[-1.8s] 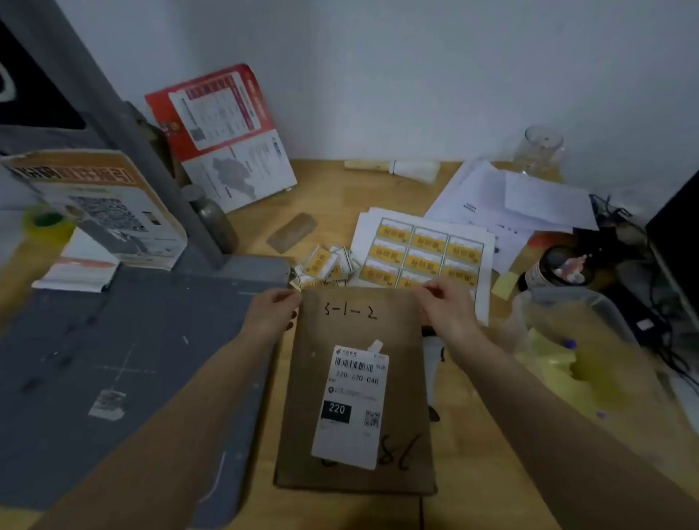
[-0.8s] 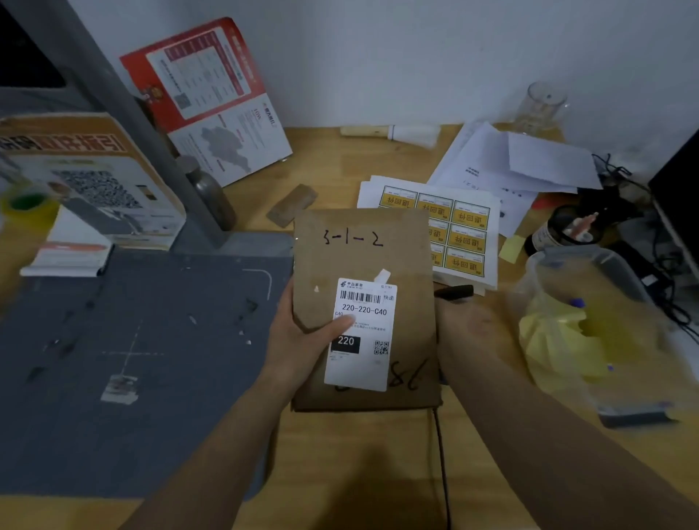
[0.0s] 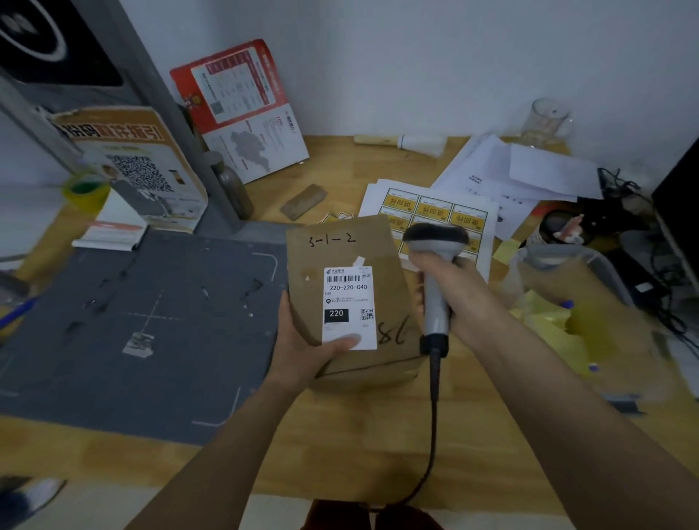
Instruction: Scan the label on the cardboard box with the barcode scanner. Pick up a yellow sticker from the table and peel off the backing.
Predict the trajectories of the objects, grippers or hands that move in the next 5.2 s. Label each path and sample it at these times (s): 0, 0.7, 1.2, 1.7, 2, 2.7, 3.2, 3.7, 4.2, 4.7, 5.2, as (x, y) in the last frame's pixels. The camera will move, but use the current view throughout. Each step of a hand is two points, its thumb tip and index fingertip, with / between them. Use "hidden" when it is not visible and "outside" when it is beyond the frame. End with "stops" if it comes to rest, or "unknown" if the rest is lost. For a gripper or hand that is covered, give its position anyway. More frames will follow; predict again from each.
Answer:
cardboard box with white shipping label: (349, 297) (354, 308) (354, 312) (356, 308) (362, 320) (364, 330) stops
gray handheld barcode scanner: (436, 286) (472, 437) (514, 492) (479, 345) (464, 341) (441, 316) (430, 319) stops
yellow sticker with black characters: (328, 226) (328, 226) (328, 226) (328, 226) (328, 226) (328, 226) (328, 226) (324, 227) (327, 223) (335, 180) (389, 220)
left hand: (360, 344)/(299, 284) (360, 364)/(300, 307) (363, 366)/(298, 312) (361, 367)/(300, 312) (365, 379)/(310, 319) (296, 262)/(288, 262) (306, 225)/(308, 226) (299, 223)/(301, 226) (302, 236)/(304, 238) (325, 201)/(324, 195) (352, 233)/(354, 235)
right hand: (406, 263)/(413, 268) (403, 310)/(412, 341) (428, 342)/(438, 373) (440, 322)/(450, 315) (438, 328)/(442, 326) (434, 313)/(444, 314) (423, 232)/(424, 229) (330, 232)/(337, 230) (335, 225)/(336, 215) (336, 185)/(341, 197) (395, 239)/(412, 246)

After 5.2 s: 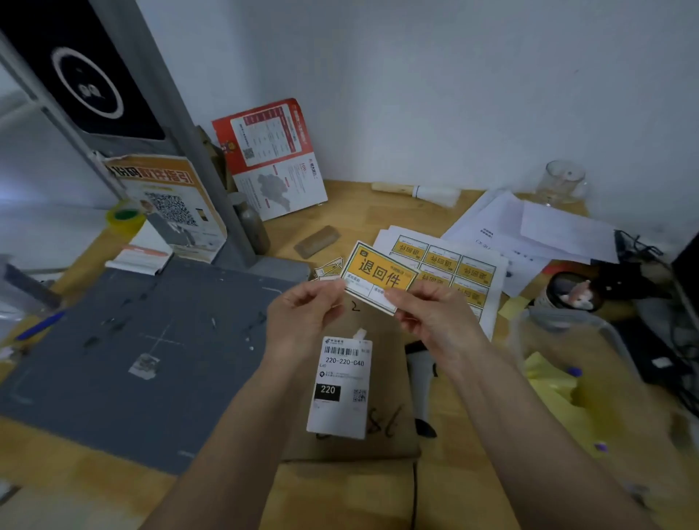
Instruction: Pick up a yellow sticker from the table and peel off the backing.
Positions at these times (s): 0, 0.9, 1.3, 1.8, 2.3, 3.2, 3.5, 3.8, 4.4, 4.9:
yellow sticker with black characters: (378, 276) (318, 320) (303, 285) (293, 290) (293, 293) (294, 280) (297, 280) (299, 282) stops
left hand: (342, 285)/(344, 287) (322, 280)/(330, 269) (358, 312)/(338, 226) (321, 313)/(343, 240) (323, 285)/(348, 285) (307, 276)/(339, 262) (308, 275)/(332, 289) (310, 280)/(326, 306) (305, 286)/(326, 309) (304, 287)/(337, 290)
right hand: (382, 295)/(397, 303) (340, 279)/(340, 292) (332, 259)/(337, 266) (310, 258)/(298, 246) (313, 254)/(306, 260) (302, 257)/(294, 243) (303, 258)/(294, 247) (301, 260)/(297, 252) (297, 268)/(293, 259) (299, 267)/(293, 258)

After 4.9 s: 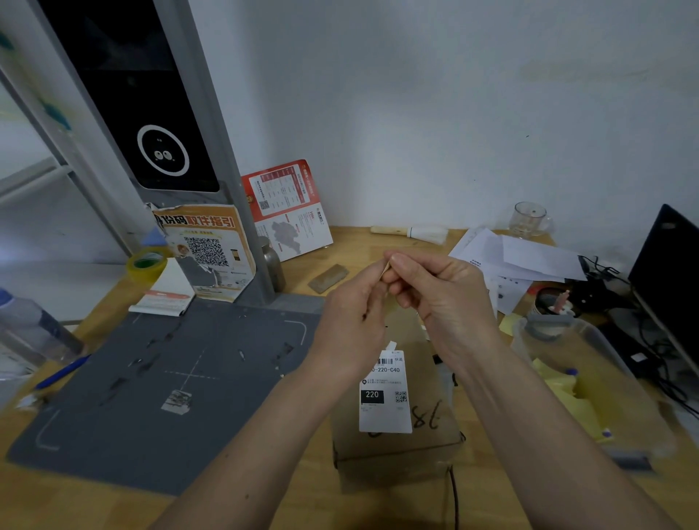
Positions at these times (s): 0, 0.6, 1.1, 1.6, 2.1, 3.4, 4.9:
yellow sticker with black characters: (386, 275) (390, 277) (390, 293) (395, 299) stops
left hand: (384, 280)/(409, 280) (388, 279)/(410, 287) (387, 276)/(388, 253) (395, 275)/(406, 250) (390, 277)/(406, 250) (384, 270)/(393, 274) (402, 282)/(401, 264)
right hand: (389, 261)/(384, 255) (394, 263)/(387, 258) (391, 270)/(395, 263) (393, 266)/(399, 267) (393, 262)/(398, 252) (387, 269)/(387, 264) (399, 266)/(397, 257)

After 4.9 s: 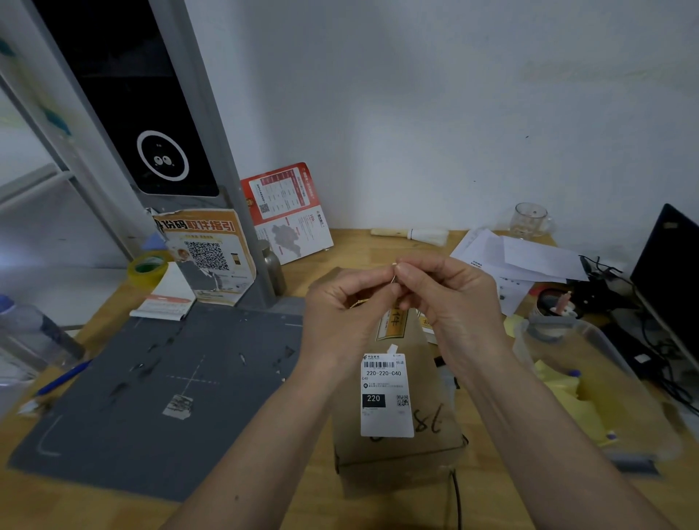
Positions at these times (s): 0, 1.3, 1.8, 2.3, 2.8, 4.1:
left hand: (401, 286)/(400, 268) (400, 291)/(401, 270) (400, 285)/(399, 273) (403, 289)/(385, 273) (396, 286)/(381, 270) (397, 295)/(389, 262)
right hand: (398, 271)/(397, 262) (398, 274)/(397, 270) (395, 273)/(394, 268) (402, 275)/(395, 274) (402, 280)/(393, 274) (394, 288)/(402, 293)

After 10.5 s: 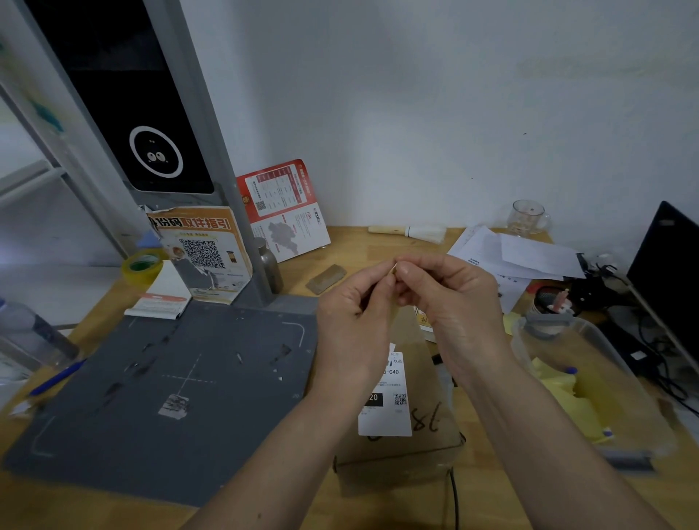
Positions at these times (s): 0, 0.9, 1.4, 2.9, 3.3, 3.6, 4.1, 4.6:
yellow sticker with black characters: (394, 273) (380, 264) (395, 237) (397, 243) (394, 235) (393, 231) (384, 238) (383, 232)
left hand: (399, 274)/(417, 255) (376, 268)/(373, 258) (377, 269)/(387, 245) (378, 262)/(384, 249) (375, 257)/(381, 244) (373, 253)/(382, 234) (366, 256)/(372, 237) (360, 258)/(365, 241)
right hand: (398, 270)/(395, 261) (386, 260)/(395, 262) (389, 257)/(387, 256) (387, 250)/(372, 260) (384, 245)/(370, 254) (385, 238)/(370, 249) (375, 246)/(364, 254) (369, 243)/(357, 253)

